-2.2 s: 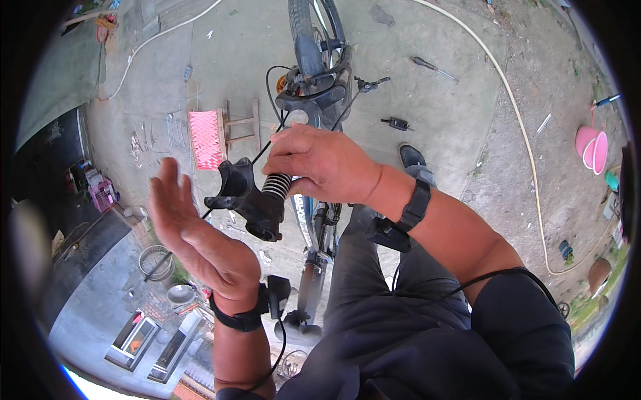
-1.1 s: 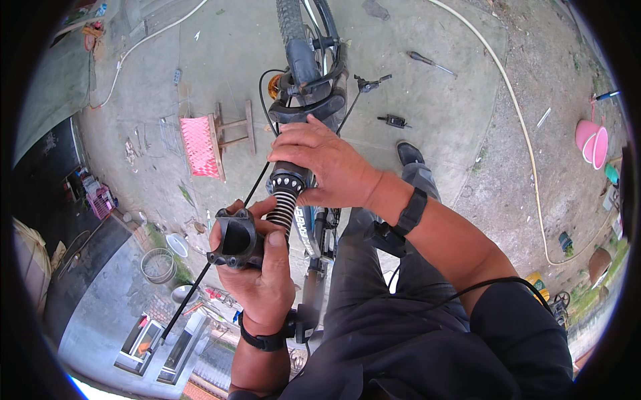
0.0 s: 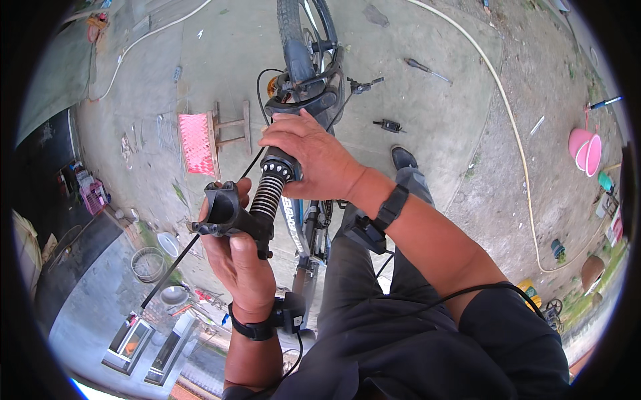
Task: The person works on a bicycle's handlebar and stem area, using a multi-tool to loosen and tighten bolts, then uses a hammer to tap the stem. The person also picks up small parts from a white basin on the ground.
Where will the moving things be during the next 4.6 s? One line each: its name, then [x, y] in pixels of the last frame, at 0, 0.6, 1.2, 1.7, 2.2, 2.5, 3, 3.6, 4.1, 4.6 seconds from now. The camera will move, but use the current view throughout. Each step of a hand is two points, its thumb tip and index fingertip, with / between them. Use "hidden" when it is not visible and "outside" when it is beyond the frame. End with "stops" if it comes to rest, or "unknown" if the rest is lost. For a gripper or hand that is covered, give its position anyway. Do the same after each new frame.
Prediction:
blue and black bicycle: [295, 212] [296, 204] [300, 208] [295, 208] [297, 204] [292, 207] [308, 225] [308, 197] [308, 198] [304, 273]
left hand: [241, 240]/[216, 189] [290, 218]/[263, 203] [281, 210]/[257, 198] [263, 210]/[242, 195] [283, 194]/[255, 186] [313, 224]/[273, 210] [429, 299]/[421, 297] [450, 299]/[445, 297] [321, 337]/[306, 344] [313, 331]/[297, 333]
right hand: [283, 185]/[263, 144] [291, 177]/[267, 137] [286, 181]/[266, 138] [280, 186]/[262, 136] [288, 178]/[256, 162] [287, 169]/[265, 146] [283, 135]/[271, 115] [271, 92]/[256, 73] [282, 89]/[264, 74] [301, 107]/[280, 77]

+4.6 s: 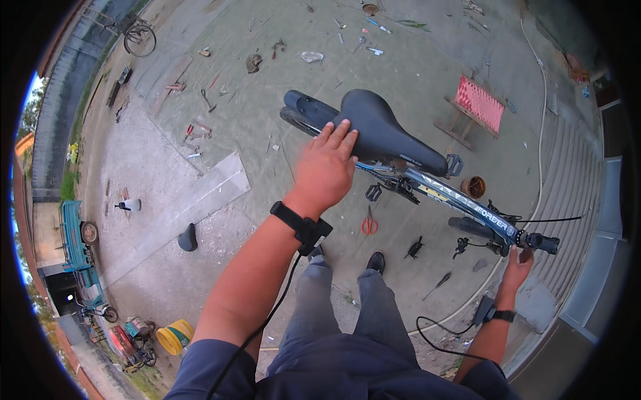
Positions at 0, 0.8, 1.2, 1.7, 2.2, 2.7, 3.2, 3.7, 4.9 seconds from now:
blue and black bicycle: [426, 185] [420, 184] [422, 187] [445, 201] [445, 191] [441, 185] [433, 178] [434, 179] [434, 164]
left hand: [352, 159]/[354, 132] [268, 154]/[284, 142] [209, 131]/[214, 129] [200, 129]/[202, 129] [209, 133]/[212, 133] [208, 132]/[211, 133] [209, 128]/[212, 129] [205, 126]/[207, 124] [220, 115]/[220, 112]
right hand: [514, 244]/[526, 241] [395, 139]/[419, 117] [423, 146]/[443, 136] [471, 152]/[494, 156] [466, 104]/[487, 107] [445, 77]/[468, 78] [428, 72]/[459, 71] [394, 125]/[419, 114] [266, 148]/[277, 148]

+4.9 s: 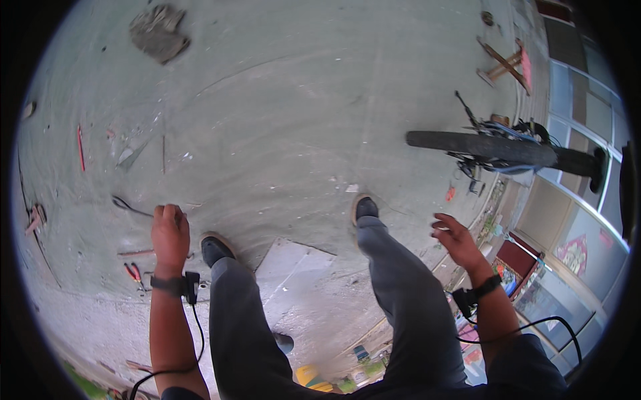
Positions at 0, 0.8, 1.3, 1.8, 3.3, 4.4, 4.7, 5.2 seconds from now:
blue and black bicycle: [511, 150] [511, 150] [511, 150] [511, 150] [506, 138] stops
rusty hammer with metal handle: [145, 213] [549, 301] [558, 271] [579, 186] [577, 161] stops
left hand: [181, 217]/[176, 214] [553, 324]/[549, 291] [548, 283]/[547, 275] [577, 216]/[573, 216] [575, 190]/[573, 193] [574, 188]/[572, 188] stops
right hand: [434, 235]/[435, 217] [539, 305]/[538, 300] [558, 268]/[557, 261] [578, 205]/[572, 194] [583, 152]/[576, 145] stops

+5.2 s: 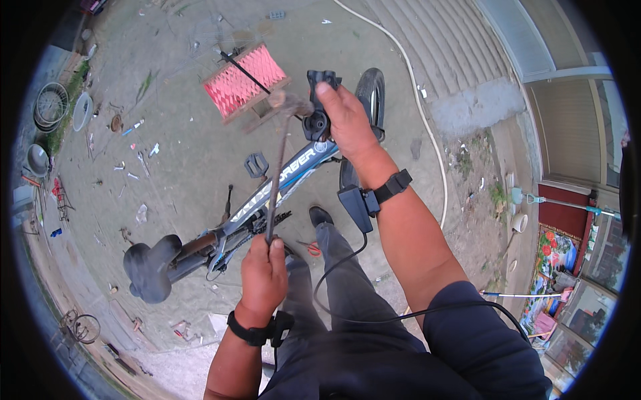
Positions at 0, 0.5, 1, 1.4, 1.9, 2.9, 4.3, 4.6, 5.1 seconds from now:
blue and black bicycle: [270, 192] [275, 195] [293, 189] [302, 182] [302, 185] [302, 180] stops
rusty hammer with metal handle: [277, 162] [248, 179] [306, 162] [339, 151] [341, 149] [307, 150] [338, 125] [343, 120] [333, 127]
left hand: [275, 246]/[275, 249] [261, 263]/[264, 268] [297, 255]/[296, 254] [317, 233]/[315, 236] [322, 224]/[319, 225] [321, 236]/[317, 235] [314, 212]/[310, 213] [322, 209]/[319, 212] [314, 216]/[309, 218]
right hand: [319, 82]/[309, 94] [325, 94]/[321, 110] [389, 85]/[378, 96] [414, 84]/[399, 93] [418, 84]/[402, 96] [413, 77]/[397, 88] [406, 73]/[392, 83] stops

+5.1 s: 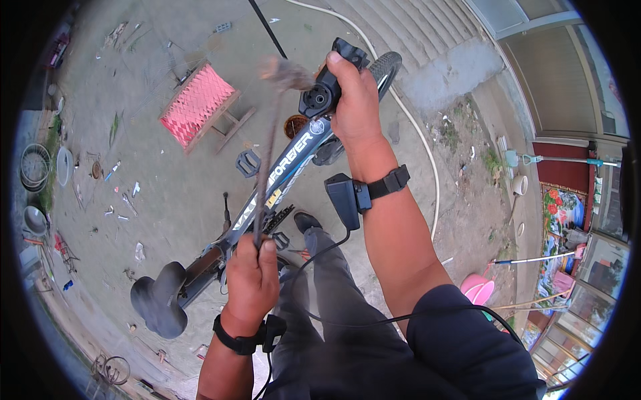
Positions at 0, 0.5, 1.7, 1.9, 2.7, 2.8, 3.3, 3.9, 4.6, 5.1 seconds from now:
blue and black bicycle: [270, 190] [263, 193] [269, 191] [270, 190] [272, 190] [273, 189] [273, 188] [263, 193] [257, 192] [254, 199]
rusty hammer with metal handle: [269, 140] [205, 184] [107, 209] [105, 207] [104, 209] [103, 208] [103, 209] [115, 218] [111, 219] [110, 223]
left hand: [267, 243]/[265, 246] [228, 264]/[232, 271] [139, 272]/[146, 264] [139, 272]/[145, 263] [139, 271]/[146, 263] [139, 271]/[146, 263] [139, 272]/[145, 264] [153, 281]/[154, 271] stops
right hand: [334, 53]/[322, 69] [324, 53]/[313, 70] [318, 112]/[319, 78] [318, 109]/[317, 81] [315, 110]/[319, 82] [313, 111]/[319, 83] [309, 113]/[318, 85] [337, 25]/[322, 23] [345, 38]/[335, 35] [323, 30]/[309, 32]

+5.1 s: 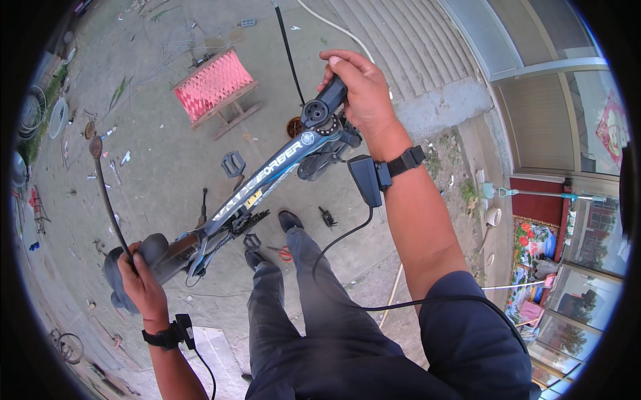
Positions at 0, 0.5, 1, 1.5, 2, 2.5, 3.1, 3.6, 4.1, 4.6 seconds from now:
rusty hammer with metal handle: [105, 195] [103, 189] [262, 149] [276, 145] [283, 143] [277, 136] [286, 151] [267, 168] [267, 153] [279, 148]
left hand: [135, 256]/[136, 248] [125, 252]/[130, 247] [267, 251]/[270, 256] [278, 235]/[281, 245] [285, 233]/[286, 246] [285, 234]/[288, 249] [287, 243]/[286, 255] [272, 253]/[276, 264] [270, 236]/[276, 250] [279, 234]/[282, 248]
right hand: [333, 59]/[321, 57] [324, 60]/[311, 68] [323, 60]/[309, 69] [324, 59]/[311, 68] [325, 57]/[311, 66] [324, 57]/[308, 67] [321, 57]/[306, 65] [320, 56]/[304, 65] stops

